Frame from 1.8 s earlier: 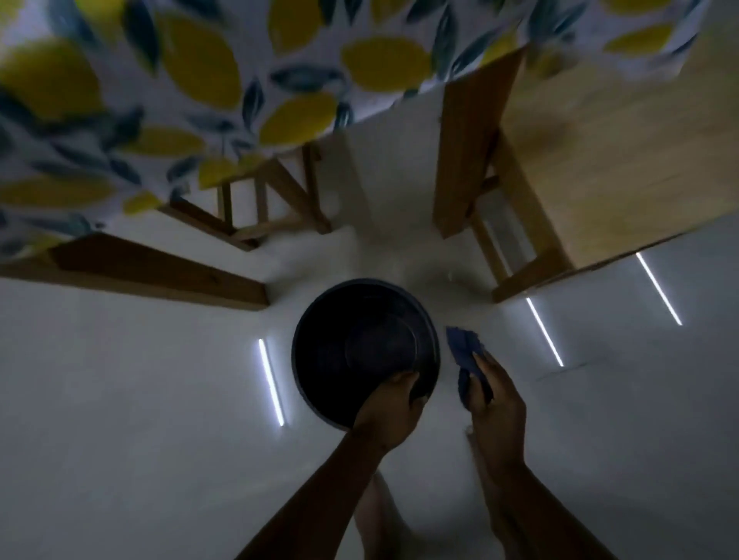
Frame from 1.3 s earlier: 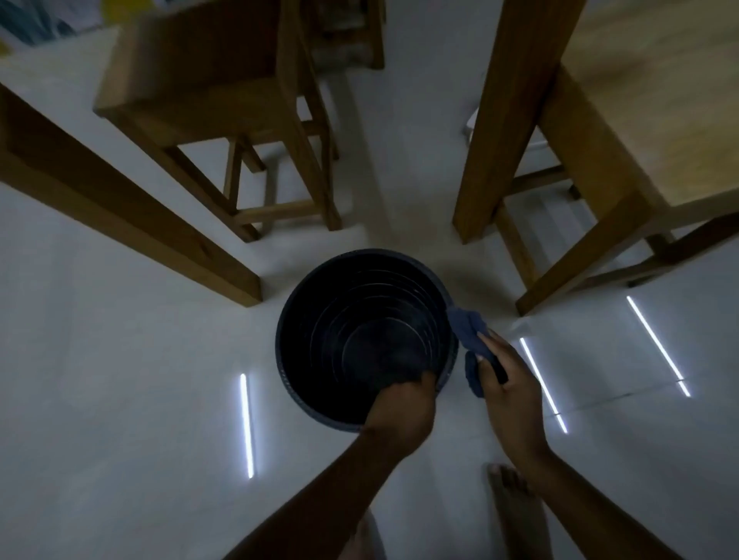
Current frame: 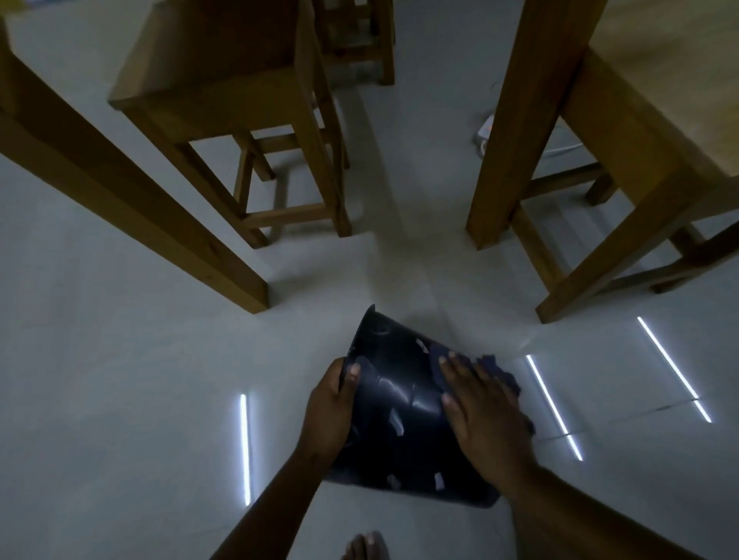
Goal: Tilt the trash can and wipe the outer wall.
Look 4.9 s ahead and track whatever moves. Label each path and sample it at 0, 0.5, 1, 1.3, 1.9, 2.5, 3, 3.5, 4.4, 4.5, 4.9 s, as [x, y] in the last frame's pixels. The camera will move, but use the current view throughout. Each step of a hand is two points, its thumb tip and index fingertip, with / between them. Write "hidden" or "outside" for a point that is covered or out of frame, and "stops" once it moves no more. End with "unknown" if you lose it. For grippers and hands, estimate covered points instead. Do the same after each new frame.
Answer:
blue rag: [479, 379] [447, 381] [450, 367] [449, 358] [428, 407] [475, 395] [440, 403] [460, 357] [455, 372] [458, 407] [434, 402]
black plastic trash can: [418, 416] [419, 423] [421, 419] [428, 403] [424, 410] [428, 403] [427, 399] [431, 391] [422, 412] stops
left hand: [355, 367]/[365, 374] [351, 381]/[361, 384] [362, 361]/[369, 367] [368, 367]/[371, 366] [366, 351]/[367, 356] [372, 369]/[365, 360] [369, 353]/[367, 339] [370, 372]/[368, 364] [373, 360]/[370, 346] [374, 354]/[369, 349] [377, 340]/[376, 349]
right hand: [442, 394]/[435, 360] [407, 387]/[403, 356] [434, 371]/[434, 342] [442, 349]/[443, 326] [403, 413]/[392, 376] [446, 382]/[446, 350] [410, 409]/[402, 371] [445, 341]/[441, 315] [445, 376]/[443, 342] [423, 420]/[414, 377] [412, 436]/[398, 393]

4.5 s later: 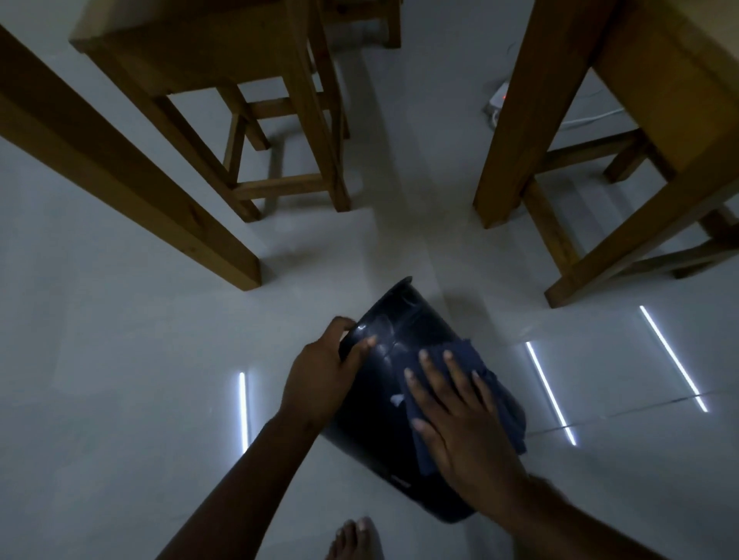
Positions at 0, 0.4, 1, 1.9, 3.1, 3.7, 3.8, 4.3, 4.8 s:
blue rag: [460, 395] [434, 388] [459, 352] [477, 378] [454, 389] [460, 345] [481, 348] [470, 387] [452, 381]
black plastic trash can: [420, 400] [424, 400] [432, 387] [428, 390] [430, 380] [437, 364] [433, 369] [429, 379] [426, 373]
left hand: [369, 335]/[363, 329] [372, 319]/[370, 329] [366, 336]/[369, 340] [373, 325]/[372, 317] [371, 323]/[373, 328] [372, 344]/[373, 336] [369, 334]/[364, 334] [377, 314]/[371, 317] [374, 307]/[373, 294]
right hand: [420, 408]/[412, 361] [408, 425]/[393, 378] [450, 348]/[449, 311] [432, 386]/[422, 347] [412, 420]/[397, 374] [439, 343]/[430, 306] [460, 337]/[458, 303] [428, 397]/[416, 356] [413, 425]/[388, 388]

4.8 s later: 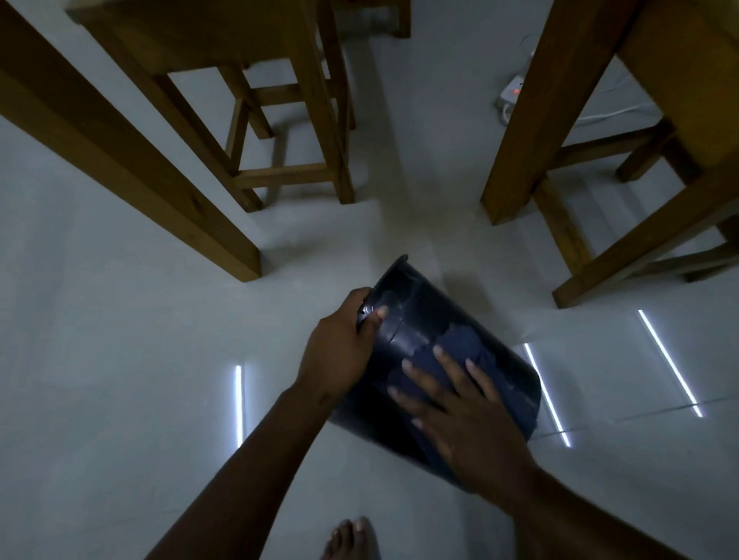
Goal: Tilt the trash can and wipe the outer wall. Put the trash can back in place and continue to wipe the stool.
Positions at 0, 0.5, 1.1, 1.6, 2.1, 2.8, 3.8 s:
blue rag: [460, 381] [465, 355] [455, 335] [465, 338] [459, 330] [536, 351] outside
black plastic trash can: [433, 372] [438, 364] [429, 373] [434, 350] [435, 335] [399, 295] [503, 216]
left hand: [380, 301]/[379, 288] [370, 327]/[374, 309] [367, 307]/[372, 297] [359, 309]/[366, 316] [362, 303]/[371, 306] [441, 394]/[454, 370] outside
right hand: [417, 425]/[392, 386] [434, 352]/[423, 313] [435, 330]/[439, 294] [424, 343]/[433, 296] [450, 352]/[434, 307] [547, 362]/[546, 309] outside

